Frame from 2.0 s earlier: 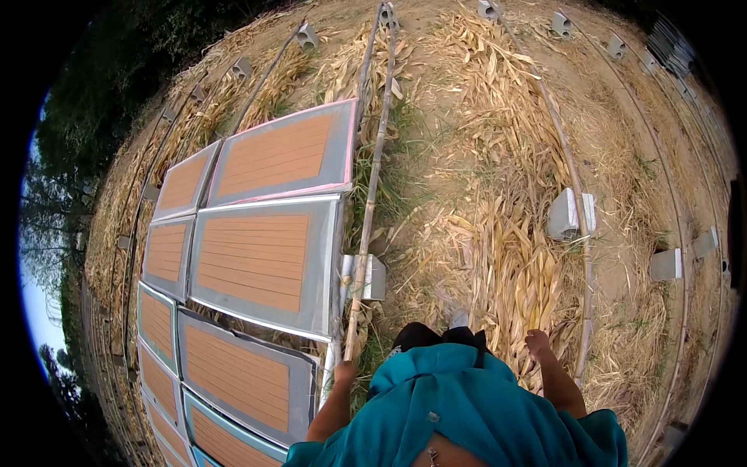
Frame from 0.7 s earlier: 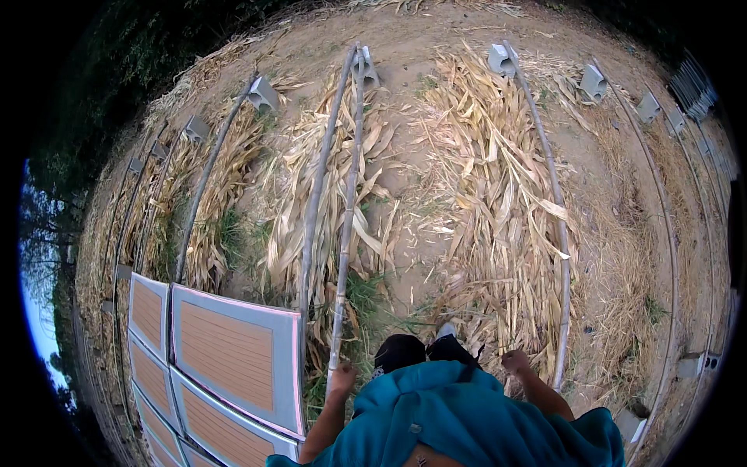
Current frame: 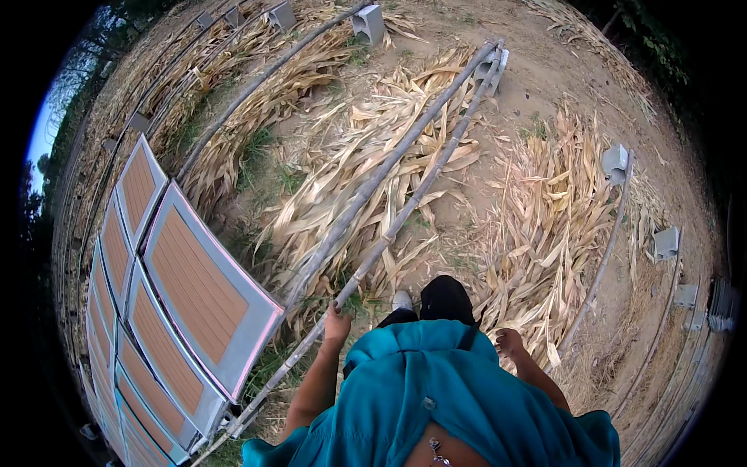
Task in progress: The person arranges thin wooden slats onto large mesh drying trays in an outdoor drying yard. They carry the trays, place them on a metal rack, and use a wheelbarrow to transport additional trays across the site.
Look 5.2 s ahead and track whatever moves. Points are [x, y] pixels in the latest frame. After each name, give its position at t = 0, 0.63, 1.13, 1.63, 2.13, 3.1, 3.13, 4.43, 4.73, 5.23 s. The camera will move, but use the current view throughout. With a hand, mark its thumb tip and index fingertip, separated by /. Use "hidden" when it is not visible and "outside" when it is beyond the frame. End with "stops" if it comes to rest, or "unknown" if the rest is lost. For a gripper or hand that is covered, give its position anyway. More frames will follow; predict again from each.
left hand: [346, 317]/[334, 306] [325, 317]/[308, 321] [304, 321]/[297, 329] [282, 244]/[277, 248] [261, 251]/[264, 261] [216, 183]/[216, 195] [220, 182]/[221, 194] [170, 171]/[170, 180] [151, 152]/[150, 160] [149, 153]/[153, 159]
right hand: [500, 340]/[496, 334] [513, 239]/[512, 243] [485, 211]/[483, 212] [436, 132]/[436, 134] [323, 98]/[323, 101] [237, 96]/[240, 99] [236, 98]/[238, 101] [207, 88]/[210, 89] [213, 82]/[215, 84] [188, 88]/[190, 90]

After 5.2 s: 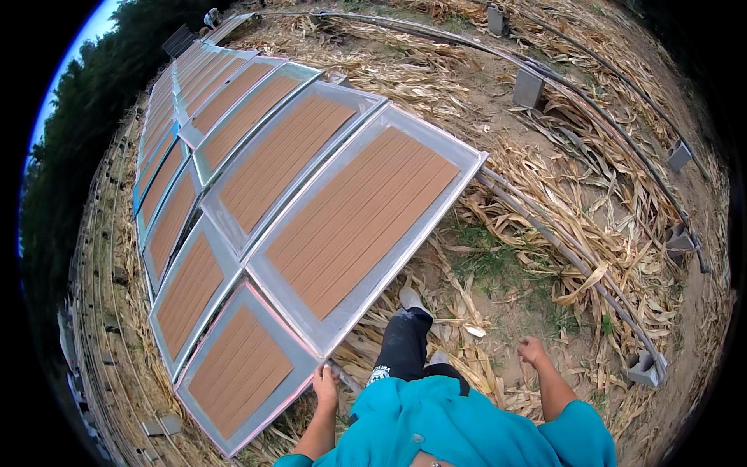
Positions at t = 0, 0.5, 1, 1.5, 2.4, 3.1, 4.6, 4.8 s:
white-framed mesh tray with brown slats: [360, 218] [360, 218] [360, 218] [360, 218] [360, 218] [360, 218] [358, 223] [334, 197]
left hand: [327, 366]/[325, 363] [360, 284]/[359, 288] [359, 292]/[359, 294] [361, 277]/[360, 278] [369, 299]/[368, 300] [384, 299]/[382, 300] [415, 299]/[422, 297] [386, 283]/[395, 279]
right hand: [518, 350]/[518, 346] [514, 261]/[517, 257] [487, 186]/[487, 186] [429, 146]/[422, 149] outside [344, 36]/[322, 41] [323, 183]/[336, 175] [299, 147]/[313, 139]

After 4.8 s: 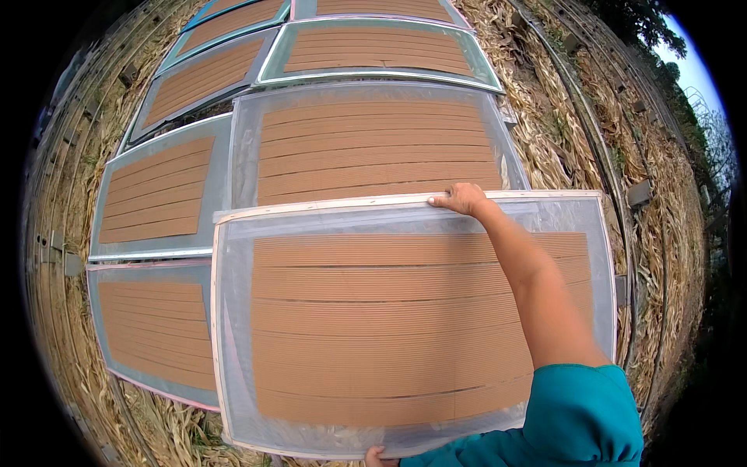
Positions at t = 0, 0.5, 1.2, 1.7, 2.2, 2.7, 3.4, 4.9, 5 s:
white-framed mesh tray with brown slats: [414, 327] [449, 203] [426, 145] [362, 129] [370, 129] [376, 125] [420, 93] [381, 29] [373, 33]
left hand: [382, 447]/[390, 441] [370, 359]/[372, 343] [402, 307]/[403, 301] [335, 247]/[336, 251] [354, 258]/[356, 260] [382, 267]/[385, 270] [361, 240]/[368, 242] [358, 86]/[356, 94] [357, 91]/[355, 100]
right hand: [433, 203]/[455, 199] [461, 66]/[482, 77] [406, 80]/[421, 86] [373, 76]/[387, 80] [379, 86]/[388, 96] [388, 80]/[393, 91] [434, 41]/[436, 52] [393, 12]/[396, 19] [390, 15]/[394, 21]

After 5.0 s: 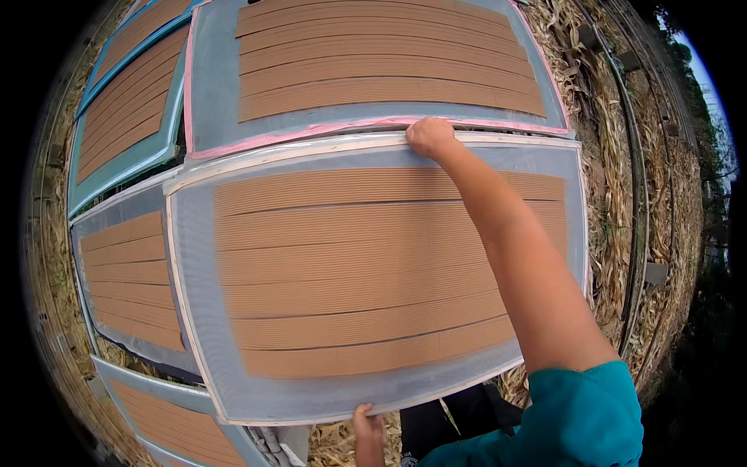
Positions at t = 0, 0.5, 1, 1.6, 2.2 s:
white-framed mesh tray with brown slats: [385, 271] [383, 265] [414, 303] [620, 274] [686, 307]
left hand: [368, 407]/[365, 400] [353, 404]/[355, 386] [369, 439]/[368, 428] [410, 424]/[418, 398] [536, 454]/[517, 413]
right hand: [416, 126]/[425, 137] [422, 128]/[431, 139] [427, 164]/[431, 171] [707, 106]/[695, 110] unknown

